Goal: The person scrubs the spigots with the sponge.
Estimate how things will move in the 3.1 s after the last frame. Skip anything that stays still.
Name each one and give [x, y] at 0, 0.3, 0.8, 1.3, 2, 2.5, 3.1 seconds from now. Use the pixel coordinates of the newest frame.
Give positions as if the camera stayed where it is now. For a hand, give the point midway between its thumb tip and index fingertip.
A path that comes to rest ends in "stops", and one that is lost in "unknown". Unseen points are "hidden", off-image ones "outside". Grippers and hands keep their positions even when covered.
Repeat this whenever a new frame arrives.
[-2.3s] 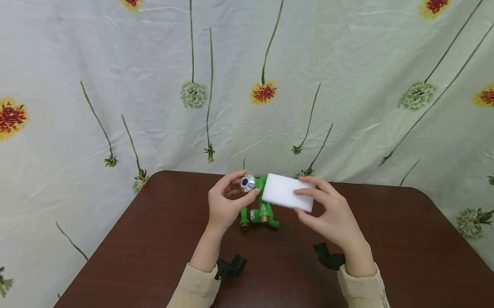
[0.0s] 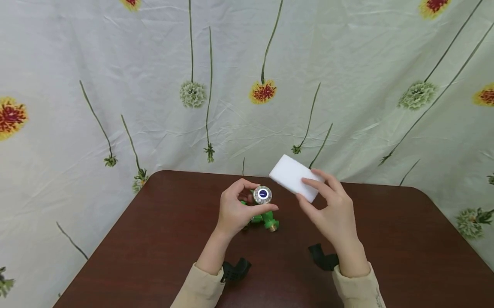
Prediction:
green spigot with chrome knob: [262, 197] [258, 193] [251, 188] [234, 178] [214, 193] [213, 203] [216, 206]
white sponge: [296, 178] [277, 193] [314, 169] [318, 171] [309, 186] [307, 196] [306, 204]
left hand: [258, 199] [257, 202] [245, 188] [215, 179] [194, 193] [193, 201] [195, 204]
right hand: [289, 191] [278, 202] [309, 179] [310, 181] [303, 192] [302, 200] [301, 207]

